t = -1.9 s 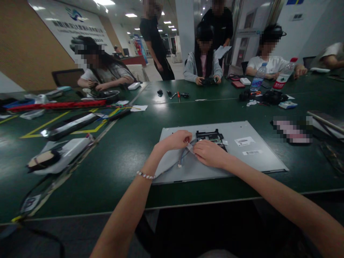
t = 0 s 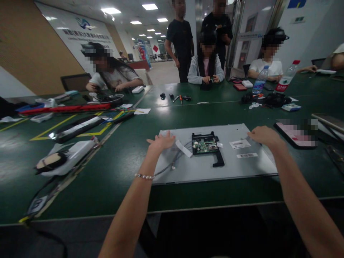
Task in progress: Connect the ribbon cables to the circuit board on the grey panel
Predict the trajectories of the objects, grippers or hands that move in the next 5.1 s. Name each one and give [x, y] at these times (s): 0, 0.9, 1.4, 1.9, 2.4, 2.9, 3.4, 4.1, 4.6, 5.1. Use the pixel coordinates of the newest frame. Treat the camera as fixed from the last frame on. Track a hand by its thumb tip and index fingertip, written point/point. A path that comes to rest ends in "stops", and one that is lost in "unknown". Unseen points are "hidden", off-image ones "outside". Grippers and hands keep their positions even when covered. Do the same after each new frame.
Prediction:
grey metal panel: [211, 153] [166, 155] [160, 155] [145, 153] stops
circuit board in black bracket: [205, 145] [205, 145] [205, 145] [205, 145] [205, 145] [142, 142] [139, 138] [136, 137] [123, 135] [121, 136]
small white tape piece: [219, 145] [219, 145] [219, 145] [219, 145] [219, 145] [219, 145] [219, 145] [219, 145] [219, 145] [152, 133]
left hand: [174, 135]/[168, 132] [213, 145]/[207, 135] [208, 145]/[204, 138] [193, 143]/[192, 136] [174, 150]/[175, 141] [155, 152]/[153, 140] [151, 143]/[148, 134] [148, 136]/[152, 134] [133, 136]/[135, 134] [151, 135]/[152, 132]

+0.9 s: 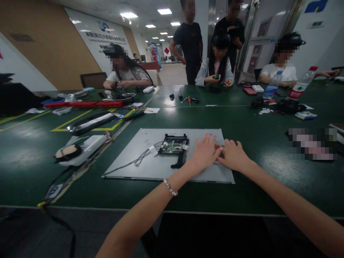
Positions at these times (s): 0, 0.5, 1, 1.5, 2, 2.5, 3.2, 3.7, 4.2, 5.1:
grey metal panel: [175, 154] [168, 153] [155, 151] stops
circuit board in black bracket: [174, 147] [174, 147] [174, 147] [174, 147] [151, 140] [148, 135] [146, 134] [134, 131] stops
long white tape strip: [153, 150] [153, 150] [153, 150] [153, 150] [153, 150] [153, 150] [153, 150] [153, 150] [153, 150] [111, 131]
small white tape piece: [185, 147] [185, 147] [185, 147] [185, 147] [185, 147] [185, 147] [185, 147] [185, 147] [161, 131] [159, 123]
left hand: [221, 148]/[216, 137] [216, 148]/[212, 140] [201, 145]/[200, 138] [182, 150]/[183, 141] [163, 150]/[161, 139] [159, 142]/[157, 132] [157, 134]/[161, 133] [143, 134]/[145, 131] [160, 133]/[161, 131] [110, 133]/[112, 126]
right hand: [215, 155]/[215, 146] [209, 153]/[205, 142] [194, 149]/[195, 138] [193, 149]/[194, 140] unknown

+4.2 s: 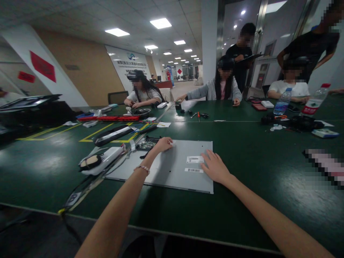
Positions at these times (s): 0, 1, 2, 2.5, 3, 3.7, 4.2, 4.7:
small white tape piece: [174, 145] [173, 137] stops
left hand: [172, 146]/[173, 144] [129, 144]/[131, 138] [134, 147]/[136, 146] [130, 146]/[131, 147] [136, 132]/[137, 130] [136, 145]/[137, 145] unknown

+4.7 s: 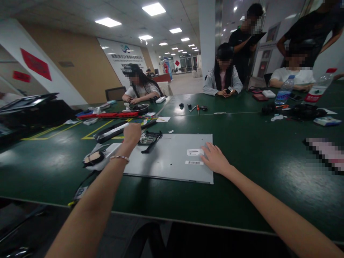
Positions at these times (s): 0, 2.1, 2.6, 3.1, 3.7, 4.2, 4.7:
grey metal panel: [168, 157] [188, 162] [199, 163] [223, 167] [241, 169] stops
circuit board in black bracket: [149, 139] [149, 139] [149, 139] [149, 139] [149, 139] [149, 139] [203, 147]
right hand: [202, 156]/[202, 147] [226, 161]/[224, 150] [243, 136]/[244, 132] [265, 134]/[269, 129] [271, 141]/[274, 134] unknown

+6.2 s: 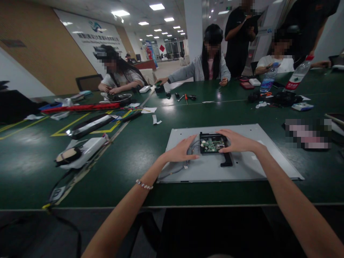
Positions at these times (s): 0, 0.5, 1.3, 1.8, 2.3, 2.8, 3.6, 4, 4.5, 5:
left hand: [198, 158]/[198, 135] [191, 161]/[194, 138] [190, 161]/[194, 140] [190, 161]/[193, 141] [165, 130]/[168, 128] [161, 126]/[163, 122] [162, 124]/[162, 125] [159, 121]/[161, 122] [165, 118]/[166, 117] [206, 128]/[209, 125]
right hand: [220, 151]/[215, 132] [219, 153]/[213, 133] [220, 153]/[214, 132] [222, 153]/[215, 132] [221, 139]/[217, 129] [220, 140]/[216, 130] [220, 140]/[216, 131] [220, 140]/[216, 132] [220, 139]/[216, 131] [217, 133]/[212, 126]

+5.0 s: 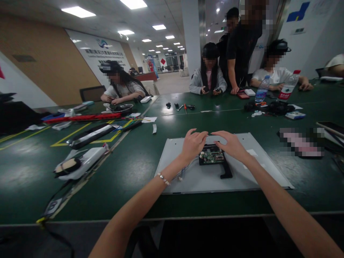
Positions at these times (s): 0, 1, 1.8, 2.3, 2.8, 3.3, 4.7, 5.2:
long white tape strip: [154, 129] [154, 129] [154, 129] [154, 129] [154, 129] hidden [193, 148] [189, 163]
left hand: [205, 137]/[208, 135] [206, 148]/[209, 141] [206, 148]/[209, 142] [174, 134]/[176, 130] [159, 137]/[160, 134] [157, 133]/[158, 131] [178, 141]/[183, 139] [188, 158]/[189, 158]
right hand: [215, 142]/[211, 135] [218, 143]/[215, 143] [216, 145]/[213, 146] [216, 146]/[212, 145] [215, 144]/[211, 142] [214, 145]/[209, 142] [201, 153]/[197, 153] [195, 167]/[193, 170]

